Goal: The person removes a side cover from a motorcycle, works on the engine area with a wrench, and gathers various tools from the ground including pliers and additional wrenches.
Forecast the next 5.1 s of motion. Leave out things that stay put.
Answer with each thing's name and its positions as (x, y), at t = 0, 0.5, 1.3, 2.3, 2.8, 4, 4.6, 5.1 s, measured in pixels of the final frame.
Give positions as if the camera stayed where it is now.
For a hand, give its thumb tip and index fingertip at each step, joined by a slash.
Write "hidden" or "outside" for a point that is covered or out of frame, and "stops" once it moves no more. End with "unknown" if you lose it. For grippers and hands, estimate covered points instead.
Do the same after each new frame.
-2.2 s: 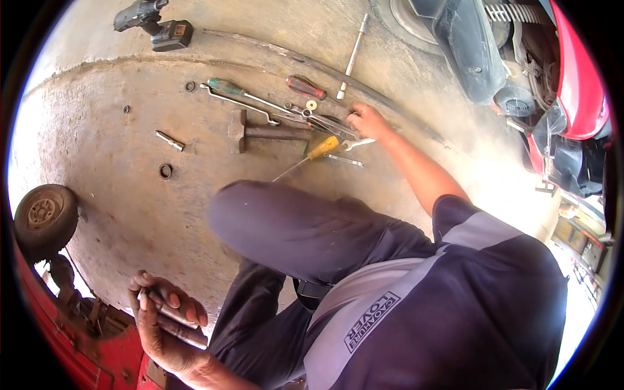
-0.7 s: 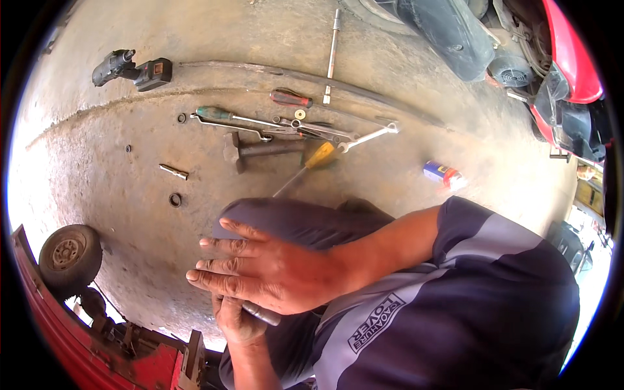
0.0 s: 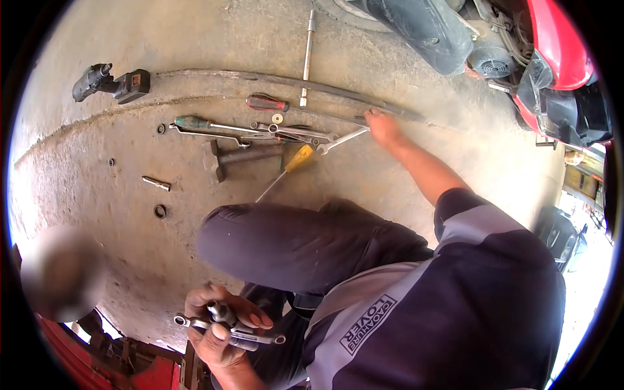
bunch of sockets and wrenches: (232, 327) (248, 314) (213, 360) (205, 351) (202, 358) (198, 367) (204, 373) (194, 362)
small ring wrench: (231, 331) (246, 304) (222, 365) (212, 357) (208, 363) (203, 372) (208, 378) (199, 366)
short dark metal bar: (355, 121) (284, 205) (179, 346) (171, 337) (165, 347) (163, 359) (171, 368) (155, 359)
large offset ring wrench: (210, 136) (210, 136) (210, 136) (210, 136) (210, 136) (210, 136) (205, 134) (152, 196)
long combination wrench: (302, 133) (302, 133) (302, 133) (310, 118) (289, 121) (238, 111) (223, 141) (185, 168)
slim ring wrench: (280, 129) (280, 129) (280, 129) (280, 129) (280, 129) (240, 106) (209, 110) (209, 110)
left hand: (224, 325)/(216, 292) (242, 296)/(244, 267) (183, 351)/(202, 346) (171, 334)/(191, 337) (166, 343)/(185, 344) (167, 356)/(185, 353) (178, 365)/(196, 360) (173, 350)/(172, 334)
right hand: (373, 121)/(368, 115) (289, 198)/(273, 176) (329, 143)/(328, 132) (320, 131)/(322, 125) (298, 131)/(299, 124) (243, 115)/(254, 112) (232, 136)/(230, 131) (201, 201)/(199, 196)

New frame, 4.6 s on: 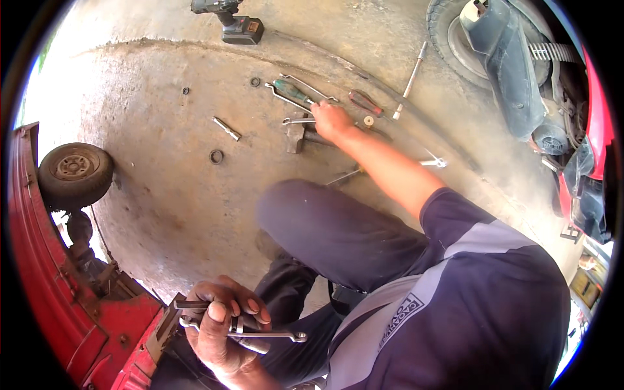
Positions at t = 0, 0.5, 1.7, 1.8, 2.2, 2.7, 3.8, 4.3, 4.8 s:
bunch of sockets and wrenches: (237, 326) (220, 311) (247, 310) (250, 310) (260, 310) (237, 327) (180, 371) (172, 362) (211, 332)
small ring wrench: (244, 333) (227, 316) hidden hidden hidden hidden hidden hidden hidden
short dark metal bar: (202, 306) (185, 286) hidden hidden hidden hidden hidden hidden hidden
large offset ring wrench: (297, 104) (256, 123) (265, 309) (263, 306) (258, 304) (248, 331) (202, 376) (213, 360) (224, 343)
long combination wrench: (307, 120) (293, 118) (224, 243) (223, 239) (235, 280) (200, 294) (155, 357) (151, 355) (179, 313)
red-handled screwdriver: (367, 103) (367, 103) (367, 103) (367, 103) (367, 103) (367, 103) (201, 88) stops
green-handled screwdriver: (296, 94) (296, 94) (296, 94) (296, 94) (296, 94) (303, 92) (225, 83) (232, 84) (232, 84)
short chrome socket extension: (227, 129) (227, 129) (227, 129) (227, 129) (227, 129) (227, 129) (227, 129) (221, 127) (191, 248)
left hand: (211, 306)/(228, 309) (204, 288)/(206, 271) (256, 297)/(257, 291) (256, 297)/(257, 277) (247, 295)/(256, 282) (211, 304)/(216, 298) (151, 362)/(159, 354) (159, 365)/(169, 358) (181, 310)/(177, 273)
right hand: (318, 118)/(318, 113) (298, 152)/(294, 149) (229, 270)/(243, 252) (228, 266)/(244, 249) (247, 172)/(248, 154) (325, 112)/(328, 105) (245, 86)/(242, 82) (231, 125)/(228, 116) (212, 263)/(194, 239)

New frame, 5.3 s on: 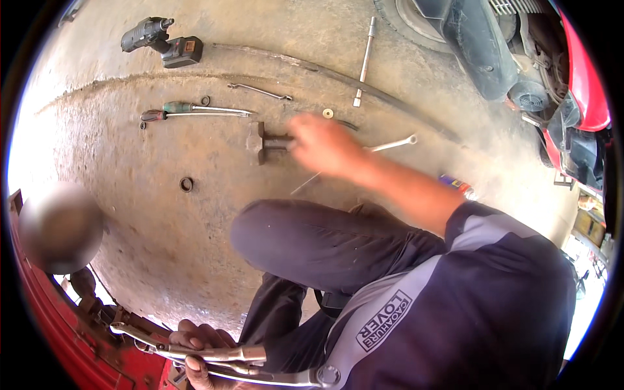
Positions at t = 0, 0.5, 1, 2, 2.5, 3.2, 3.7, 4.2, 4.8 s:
bunch of sockets and wrenches: (222, 363) (212, 354) (208, 353) (200, 341) (166, 253) (165, 287) (192, 275) (214, 275) (247, 320)
large offset ring wrench: (244, 376) (232, 367) (228, 366) (219, 355) (182, 269) (174, 298) (200, 284) (220, 283) (255, 343)
long combination wrench: (180, 351) (177, 345) (172, 341) (159, 332) (119, 220) (143, 268) (173, 257) (194, 251) (227, 284)
short chrome socket extension: (222, 354) (209, 344) (205, 342) (197, 330) (118, 258) (144, 273) (175, 264) (211, 264) hidden
yellow-handled screwdriver: (320, 174) (320, 174) (358, 164) (361, 180) (380, 237) (109, 158) (49, 263) (117, 257) (198, 372)
green-handled pliers: (331, 155) (331, 155) (331, 155) (334, 161) (375, 180) (177, 115) (109, 98) stops
black-handled needle-nose pliers: (343, 124) (337, 115) (332, 172) (325, 177) (375, 173) (169, 114) (224, 169) (267, 208) (288, 296)
left hand: (184, 360)/(188, 341) (169, 348)/(173, 325) (162, 350)/(161, 323) (155, 335)/(158, 309) (122, 219)/(140, 201) (143, 268)/(160, 258) (174, 259)/(189, 249) (200, 258)/(214, 248) (242, 314)/(259, 289)
right hand: (299, 143)/(297, 135) (344, 126)/(346, 113) (340, 176)/(343, 165) (338, 177)/(337, 171) (376, 191)/(380, 185) (170, 131)/(179, 121) (224, 192)/(231, 189) (260, 239)/(264, 229) (285, 301)/(299, 305)

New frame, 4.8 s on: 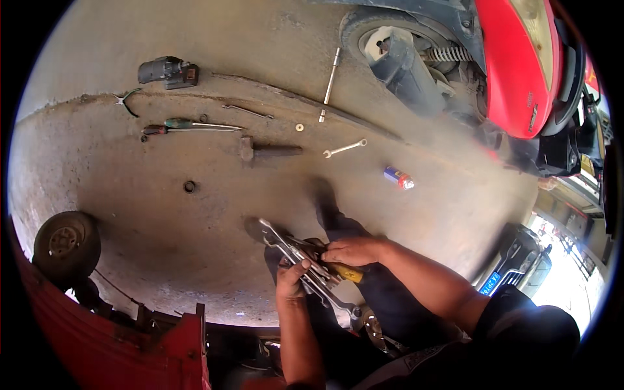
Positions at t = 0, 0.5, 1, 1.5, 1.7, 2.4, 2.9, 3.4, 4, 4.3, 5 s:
bunch of sockets and wrenches: (307, 270) (211, 312) (108, 277) (104, 313) hidden hidden hidden hidden hidden hidden hidden
large offset ring wrench: (315, 285) (229, 336) (107, 285) (105, 321) hidden hidden hidden hidden hidden hidden hidden
long combination wrench: (290, 249) (172, 285) (101, 273) (100, 301) (43, 290) hidden hidden hidden hidden hidden hidden
yellow-handled screwdriver: (342, 269) (261, 316) (114, 267) (100, 306) hidden hidden hidden hidden hidden hidden hidden
green-handled pliers: (126, 100) (126, 100) (132, 98) (84, 125) (35, 111) hidden hidden hidden hidden hidden hidden
black-handled needle-nose pliers: (327, 252) (230, 289) (111, 261) hidden hidden hidden hidden hidden hidden hidden hidden
left hand: (307, 265)/(309, 249) (198, 315)/(217, 299) (100, 281)/(111, 277) (98, 307)/(103, 298) unknown
right hand: (324, 256)/(327, 261) (224, 207)/(227, 188) (147, 84)/(151, 81) (96, 108)/(107, 99) (48, 98)/(57, 93) unknown

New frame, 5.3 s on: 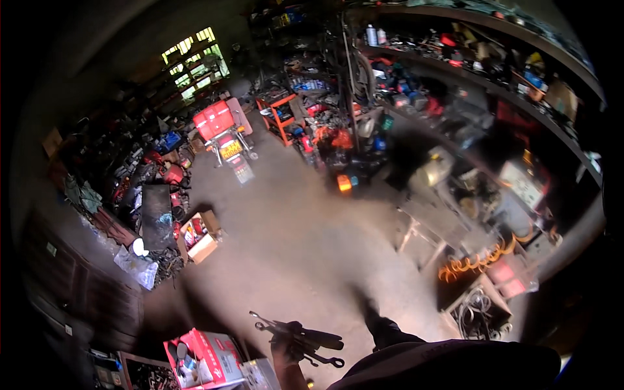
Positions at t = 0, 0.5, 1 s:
bunch of sockets and wrenches: (299, 341) (253, 212) (256, 139)
large offset ring wrench: (304, 349) (257, 217) (256, 141)
yellow-handled screwdriver: (325, 343) (272, 211) (266, 139)
left hand: (284, 341)/(291, 331) (247, 206)/(250, 207) (253, 135)/(256, 137)
right hand: (442, 332)/(442, 334) (367, 164)/(365, 164) (302, 117)/(301, 117)

